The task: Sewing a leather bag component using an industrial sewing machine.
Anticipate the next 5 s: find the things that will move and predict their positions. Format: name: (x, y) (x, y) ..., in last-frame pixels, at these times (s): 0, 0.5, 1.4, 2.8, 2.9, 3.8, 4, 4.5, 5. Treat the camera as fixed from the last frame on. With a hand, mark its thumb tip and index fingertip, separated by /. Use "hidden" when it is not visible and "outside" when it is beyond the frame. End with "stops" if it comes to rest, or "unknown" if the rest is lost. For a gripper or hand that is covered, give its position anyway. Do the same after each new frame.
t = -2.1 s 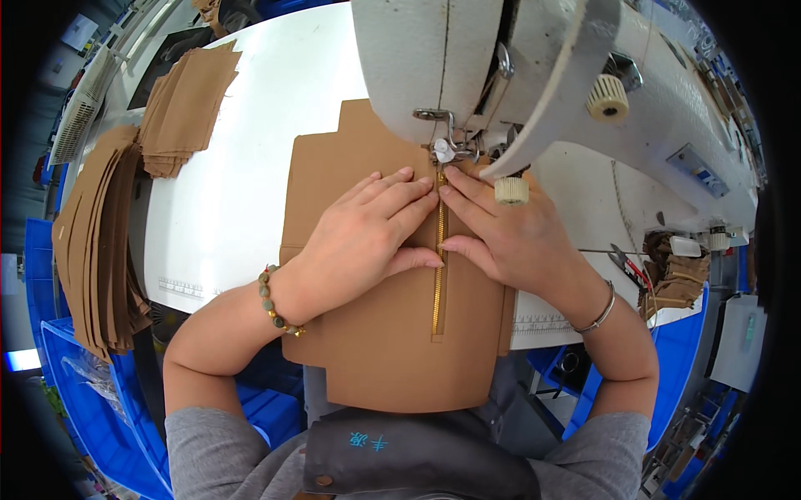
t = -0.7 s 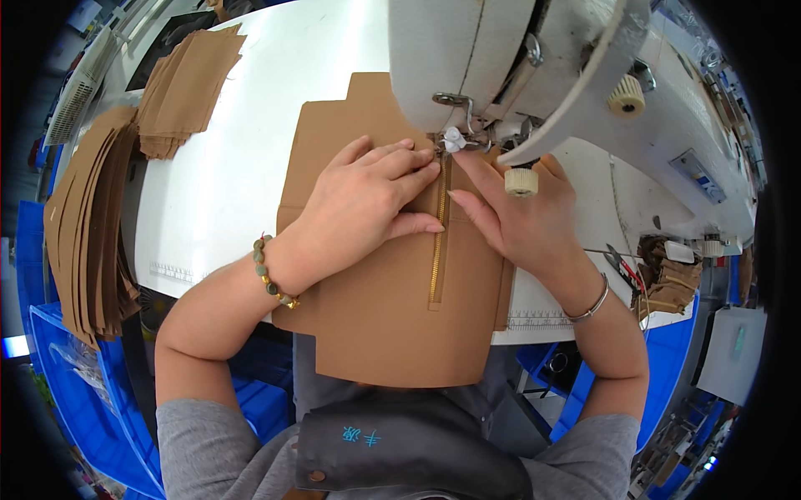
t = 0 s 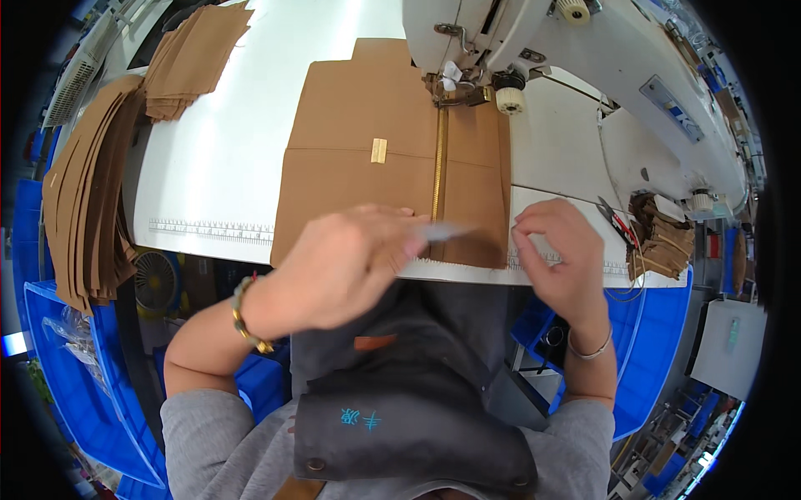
brown leather bag panel with gold zipper: (398, 155) (397, 155) (397, 157) (398, 160) (399, 160) (399, 149) (401, 132) (402, 112) (403, 106)
left hand: (423, 242)/(411, 228) (402, 202)/(365, 250) (410, 290)/(433, 237) (405, 287)/(428, 253) (409, 278)/(428, 249) (420, 237)/(433, 156) (421, 218)/(433, 139) (426, 195)/(431, 120) (424, 219)/(429, 168)
right hand: (512, 238)/(522, 230) (448, 264)/(440, 243) (450, 291)/(439, 263) (445, 276)/(442, 248) (443, 281)/(441, 251) (445, 247)/(451, 163) (445, 230)/(449, 149) (445, 202)/(449, 139) (447, 221)/(449, 175)

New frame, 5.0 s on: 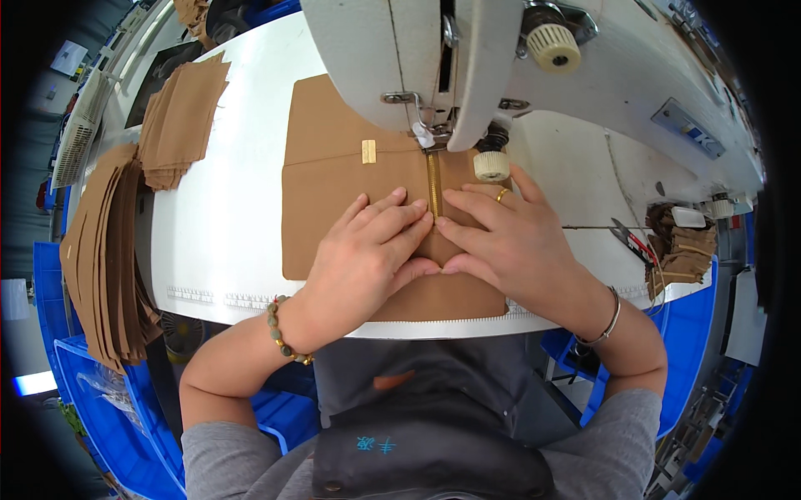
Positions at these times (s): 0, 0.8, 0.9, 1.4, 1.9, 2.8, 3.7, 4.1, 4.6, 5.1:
brown leather bag panel with gold zipper: (390, 155) (383, 118) (381, 117) (377, 114) (377, 107) (378, 102) (379, 95) stops
left hand: (427, 271)/(426, 218) (428, 205)/(423, 165) (430, 211)/(422, 168) (434, 234)/(425, 177) (435, 219)/(424, 165) (434, 213)/(425, 161) (439, 211)/(430, 161) stops
right hand: (451, 270)/(447, 223) (448, 212)/(447, 173) (449, 211)/(448, 171) (453, 218)/(450, 175) (449, 213)/(446, 169) (449, 208)/(444, 162) unknown

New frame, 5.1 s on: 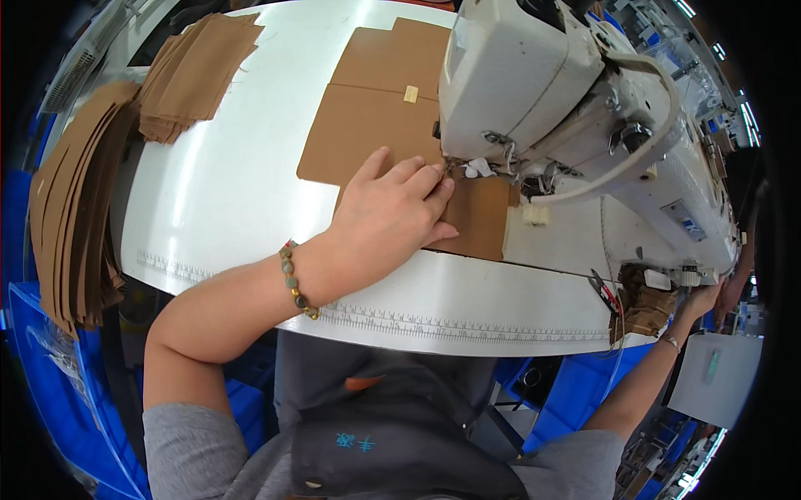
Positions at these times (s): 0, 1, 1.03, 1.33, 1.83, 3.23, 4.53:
brown leather bag panel with gold zipper: (418, 106) (498, 193) (499, 193) (500, 193) (502, 192) (541, 210) (483, 188)
left hand: (445, 230)/(442, 183) (384, 221)/(420, 217) (385, 221)/(420, 217) (390, 216)/(419, 215) (389, 218)/(419, 214) (488, 246)/(519, 211) (401, 231)/(434, 207)
right hand: (722, 274)/(721, 263) (741, 256)/(735, 249) (743, 252)/(737, 245) (712, 281)/(709, 273) (712, 270)/(704, 262) (490, 334)/(488, 316) (474, 237)/(460, 202)

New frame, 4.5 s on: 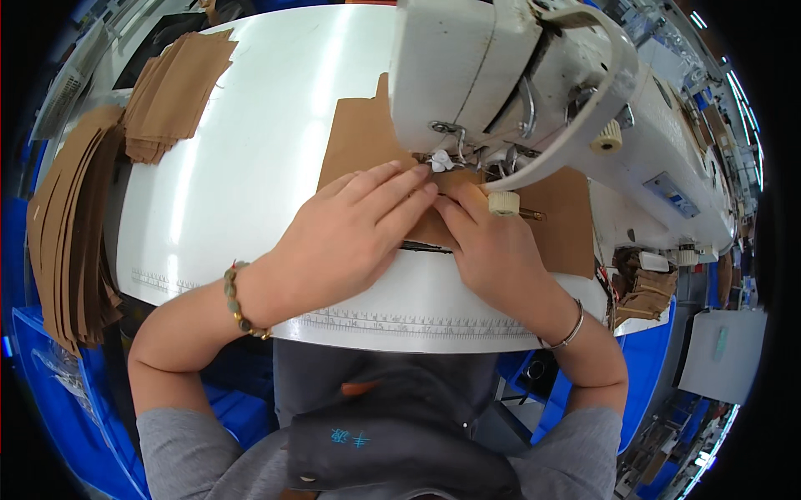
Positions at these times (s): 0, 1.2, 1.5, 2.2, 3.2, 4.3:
left hand: (379, 233)/(410, 205) (406, 133)/(415, 113) (333, 82)/(333, 67) (410, 226)/(416, 182) (424, 224)/(421, 186) (426, 225)/(426, 189)
right hand: (456, 233)/(439, 198) (456, 238)/(445, 206) (417, 280)/(438, 209) (454, 274)/(464, 193) (741, 223)/(732, 222) (727, 248)/(719, 236)

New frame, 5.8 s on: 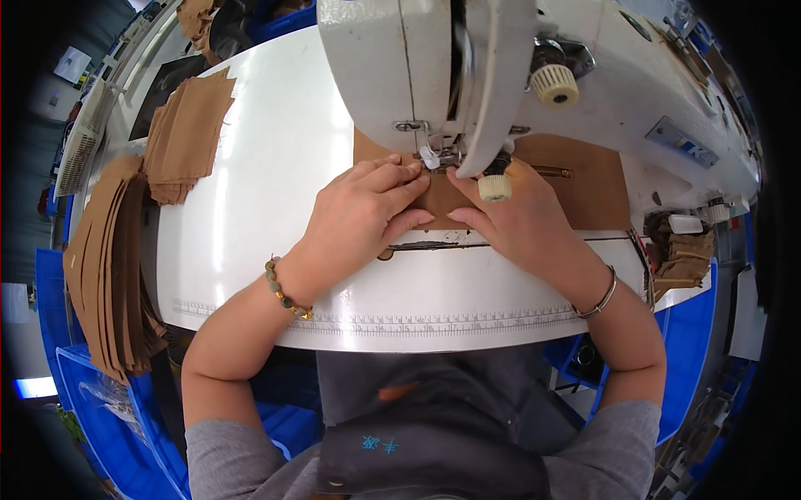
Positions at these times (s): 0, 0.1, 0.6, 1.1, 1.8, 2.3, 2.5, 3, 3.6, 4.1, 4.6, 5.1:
brown leather bag panel with gold zipper: (491, 160) (491, 159) (491, 158) (519, 212) (477, 254) (478, 253) (478, 252) (477, 252) (477, 247) (482, 250) (480, 257) (479, 258)
left hand: (422, 218)/(422, 182) (423, 217)/(422, 181) (422, 215)/(420, 182) (409, 209)/(406, 182) (422, 255)/(416, 193) (422, 262)/(425, 190) (424, 262)/(426, 189) (424, 266)/(427, 192) (426, 260)/(428, 190) (403, 272)/(416, 229) (383, 333)/(384, 321) (418, 341)/(429, 329)
right hand: (456, 219)/(465, 186) (455, 218)/(464, 183) (457, 215)/(465, 186) (457, 233)/(470, 214) (443, 277)/(448, 204) (450, 278)/(453, 196) (452, 275)/(458, 183) (450, 272)/(458, 193) (448, 273)/(457, 190) (447, 385)/(439, 340) (478, 372)/(457, 327) (488, 371)/(462, 325)

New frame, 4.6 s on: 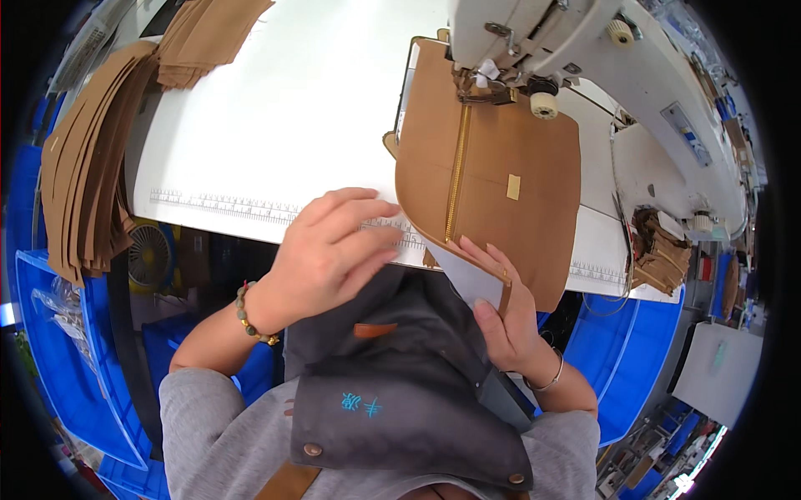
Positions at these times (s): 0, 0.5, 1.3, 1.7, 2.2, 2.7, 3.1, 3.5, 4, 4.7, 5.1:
left hand: (381, 247)/(389, 230) (416, 261)/(433, 248) (438, 274)/(431, 260) (435, 276)/(428, 263) (428, 279)/(425, 264) (415, 283)/(434, 251) (410, 286)/(434, 256) (408, 298)/(428, 268) (351, 258)/(373, 255) (419, 258)/(432, 181) (421, 265)/(445, 180)
right hand: (474, 303)/(459, 253) (487, 301)/(464, 252) (527, 284)/(515, 274) (545, 243)/(535, 230) (566, 169)/(559, 157) (564, 148)/(559, 139) (578, 117)/(575, 111) (449, 277)/(452, 234) (433, 290)/(436, 251) (448, 259)/(464, 193) (450, 278)/(465, 194)

